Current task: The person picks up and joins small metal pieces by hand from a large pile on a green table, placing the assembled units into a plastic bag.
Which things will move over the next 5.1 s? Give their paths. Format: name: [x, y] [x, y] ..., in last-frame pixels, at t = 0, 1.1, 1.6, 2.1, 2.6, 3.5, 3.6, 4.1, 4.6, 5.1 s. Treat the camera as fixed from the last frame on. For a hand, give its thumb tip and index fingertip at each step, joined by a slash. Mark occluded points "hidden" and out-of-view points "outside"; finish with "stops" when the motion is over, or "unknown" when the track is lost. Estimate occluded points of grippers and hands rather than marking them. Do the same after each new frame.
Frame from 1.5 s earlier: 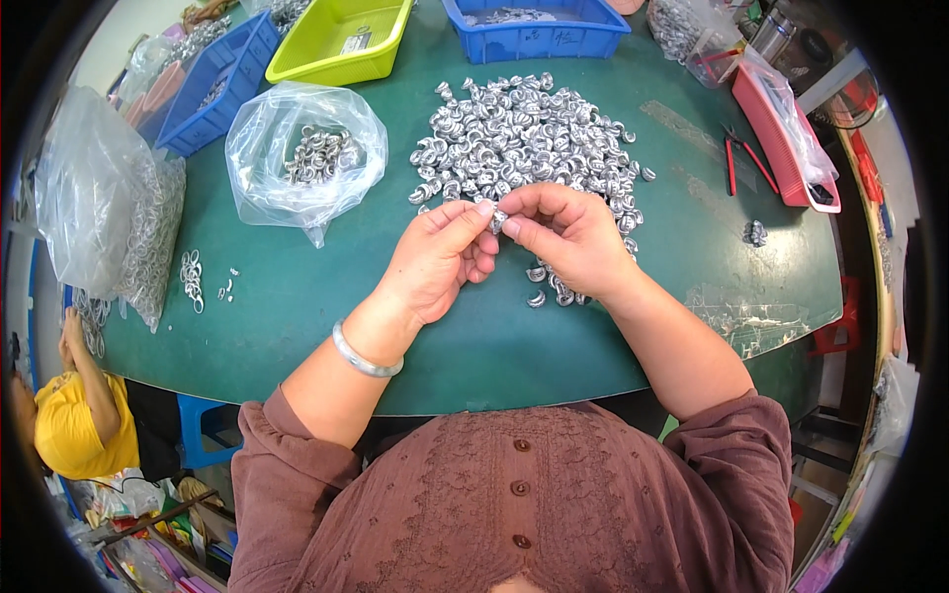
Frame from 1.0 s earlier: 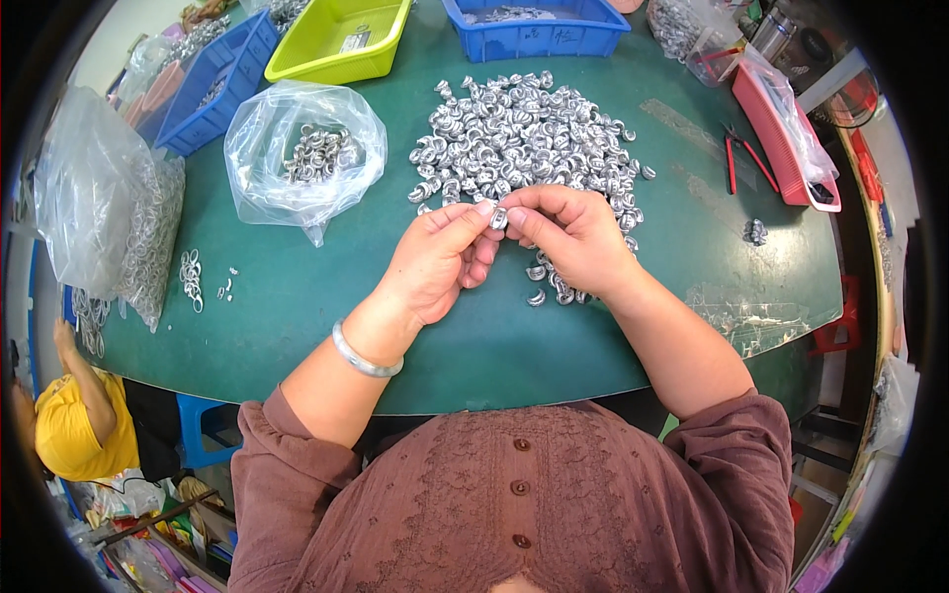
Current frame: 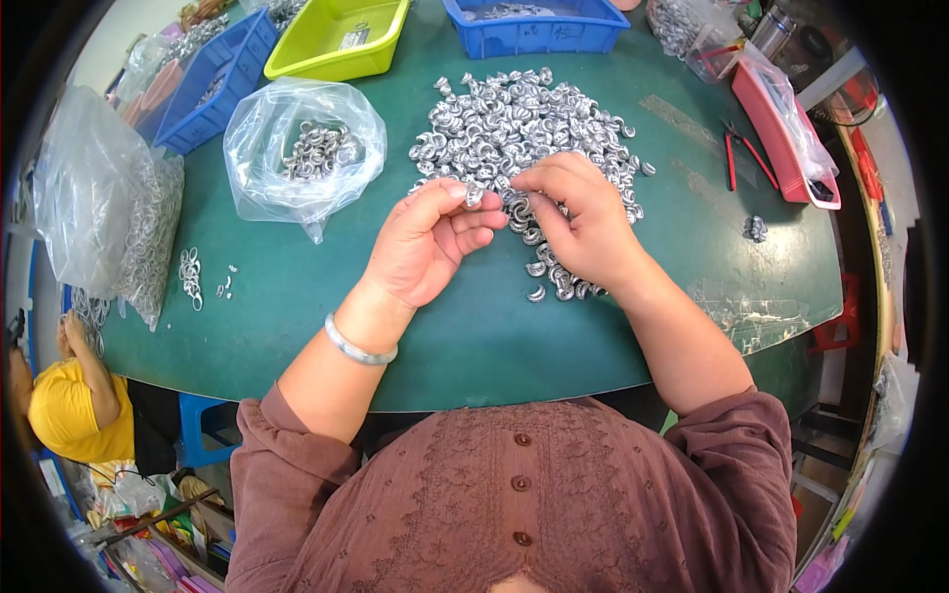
small silver metal clasp: [473, 194] hidden hidden hidden hidden [463, 250] [463, 250] [463, 251] hidden hidden
small silver metal clasp: hidden [488, 241] [503, 218] [497, 210] [494, 211] [496, 211] stops
left hand: [453, 185]/[472, 192] [455, 185]/[466, 186] [481, 200]/[489, 213] [481, 200]/[492, 221] unknown
right hand: [537, 199]/[525, 185] [501, 245]/[498, 234] [512, 230]/[516, 207] [506, 228]/[513, 206] [510, 226]/[512, 203] [516, 222]/[512, 202] [516, 221]/[512, 202] [516, 217]/[512, 198] [520, 207]/[505, 200] [518, 207]/[500, 196]

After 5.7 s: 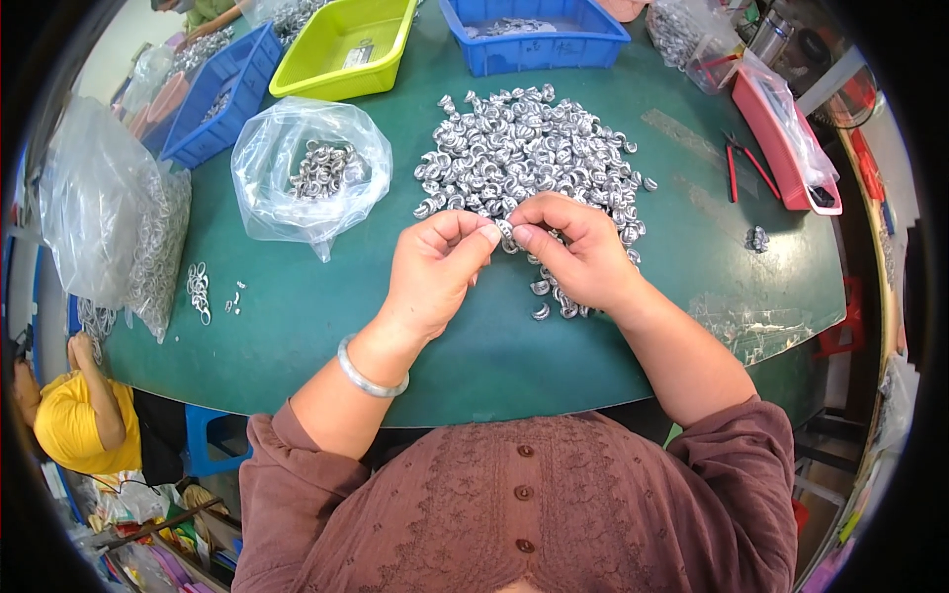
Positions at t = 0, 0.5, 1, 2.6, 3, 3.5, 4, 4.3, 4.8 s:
small silver metal clasp: hidden [452, 256] hidden [470, 273] [470, 267] [473, 271] [477, 274] [462, 260] hidden
small silver metal clasp: [504, 230] [507, 232] [505, 230] [502, 235] [500, 235] [499, 232] [502, 236] [481, 228] [437, 232]
left hand: [494, 232]/[497, 234] [498, 237]/[500, 235] [493, 229]/[495, 237] [486, 229]/[494, 249] [483, 222]/[494, 243] [486, 226]/[506, 240] [490, 233]/[507, 247] [469, 208]/[484, 228] [439, 201]/[459, 201]

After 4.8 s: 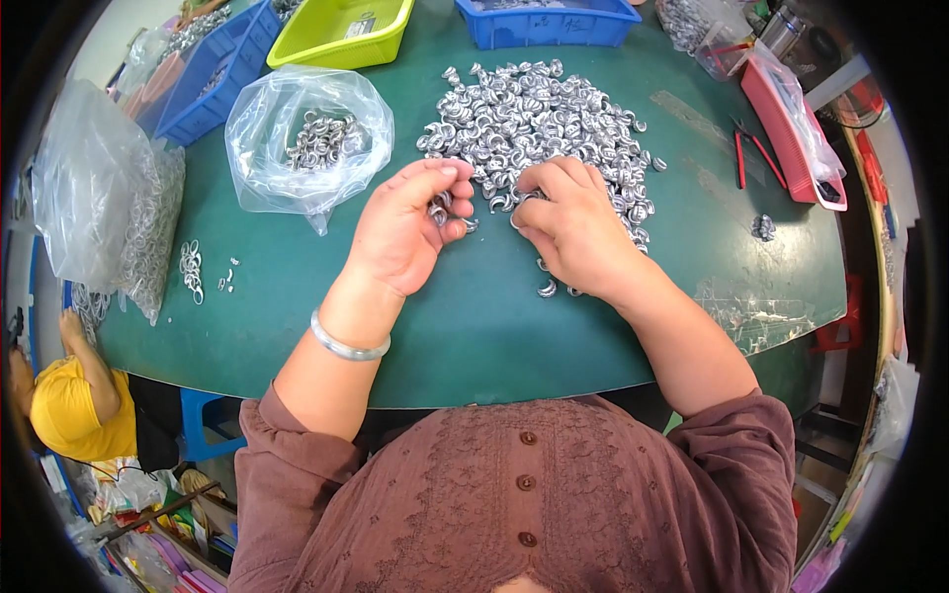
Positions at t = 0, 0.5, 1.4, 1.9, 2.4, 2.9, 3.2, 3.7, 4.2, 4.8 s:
small silver metal clasp: [517, 216] [505, 207] [506, 208] [508, 205] [511, 205] [511, 199] [512, 196] [514, 194] [511, 199] [507, 204]
left hand: [444, 171]/[464, 171] [491, 194]/[504, 208] [487, 194]/[512, 203] [492, 199]/[510, 191] [493, 198]/[506, 196] [493, 192]/[496, 202] [494, 198]/[499, 200] [503, 208]/[505, 201] [492, 196]/[498, 207] [491, 196]/[491, 215]
right hand: [530, 227]/[526, 218] [527, 215]/[532, 201] [528, 220]/[529, 200] [531, 217]/[533, 194] [530, 218]/[528, 197] [528, 217]/[530, 204] [530, 209]/[528, 199] [531, 207]/[527, 191] [528, 207]/[526, 199] [525, 211]/[525, 201]

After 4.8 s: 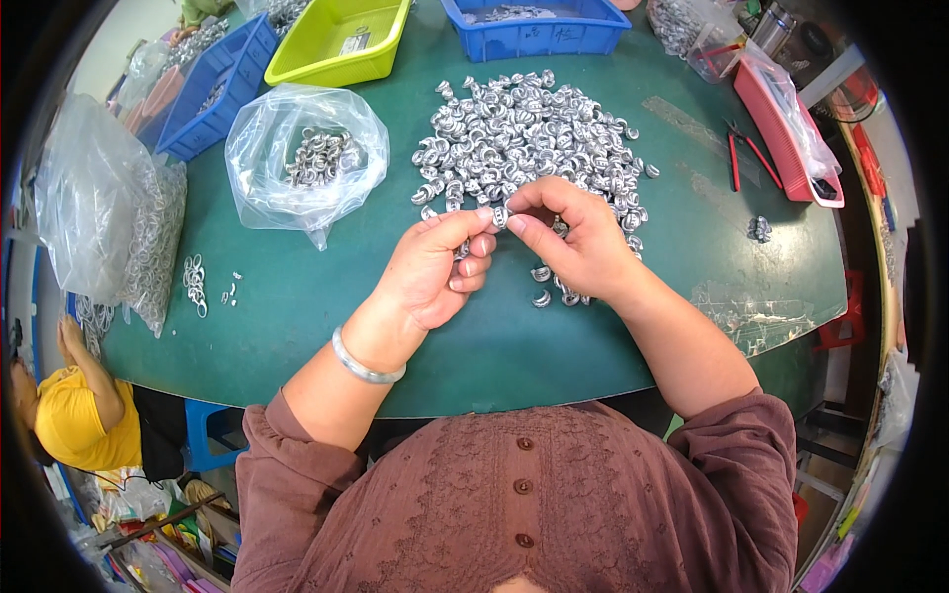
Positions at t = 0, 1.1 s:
small silver metal clasp: [500, 216] [420, 184]
left hand: [483, 209]/[484, 228] [413, 167]/[416, 185]

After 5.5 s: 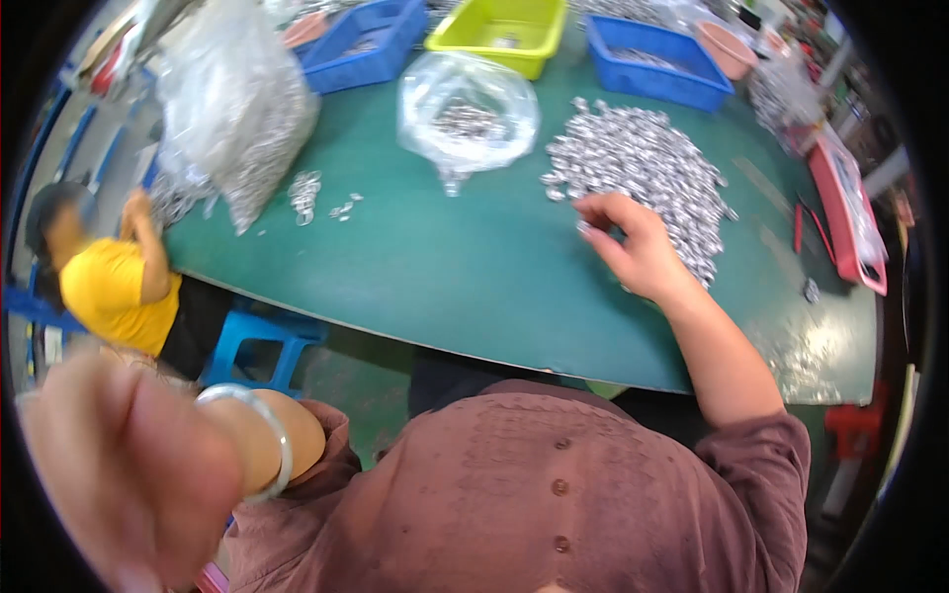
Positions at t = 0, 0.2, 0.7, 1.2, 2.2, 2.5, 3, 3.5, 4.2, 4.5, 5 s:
small silver metal clasp: [581, 225] [607, 214] [616, 203] [605, 206] [603, 209] [608, 209] [603, 205] [599, 209] [601, 207] [602, 203] [596, 199]
right hand: [592, 233]/[581, 208] [613, 224]/[608, 189] [620, 215]/[626, 173] [611, 222]/[609, 196] [608, 220]/[605, 200] [609, 221]/[613, 205] [611, 218]/[606, 205] [613, 211]/[602, 213] [609, 216]/[604, 218] [611, 220]/[613, 210] [612, 221]/[617, 206]

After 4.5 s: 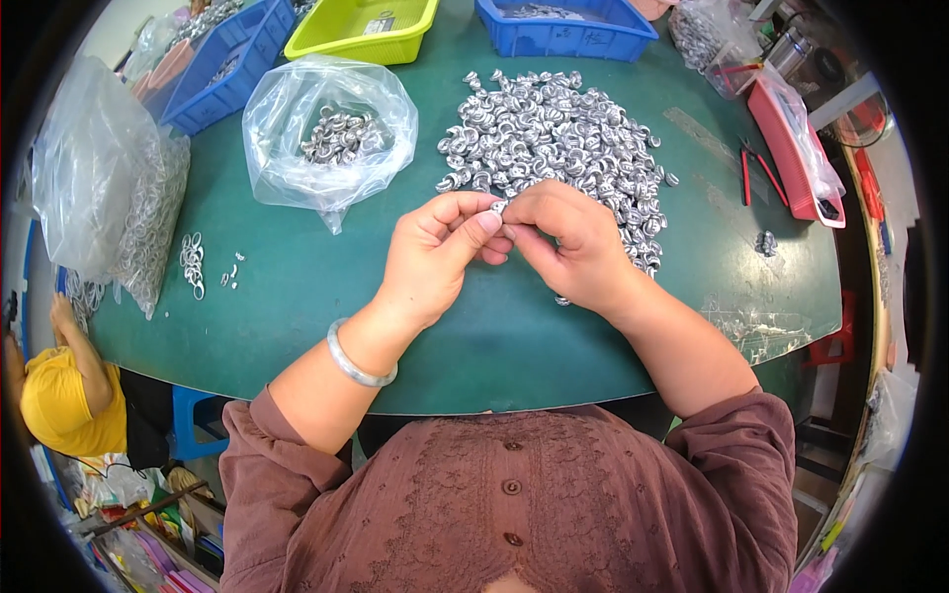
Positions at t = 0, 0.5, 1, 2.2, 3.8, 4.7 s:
small silver metal clasp: [498, 208] [490, 206] [492, 206] [467, 189] hidden hidden
left hand: [491, 215]/[501, 204] [472, 202]/[499, 211] [470, 201]/[497, 219] [449, 185]/[480, 176] [483, 217]/[490, 207] [496, 218]/[502, 219]
right hand: [514, 226]/[513, 216] [515, 227]/[518, 208] [511, 230]/[516, 213] [556, 178]/[548, 164] [526, 249]/[514, 228] [513, 232]/[515, 212]

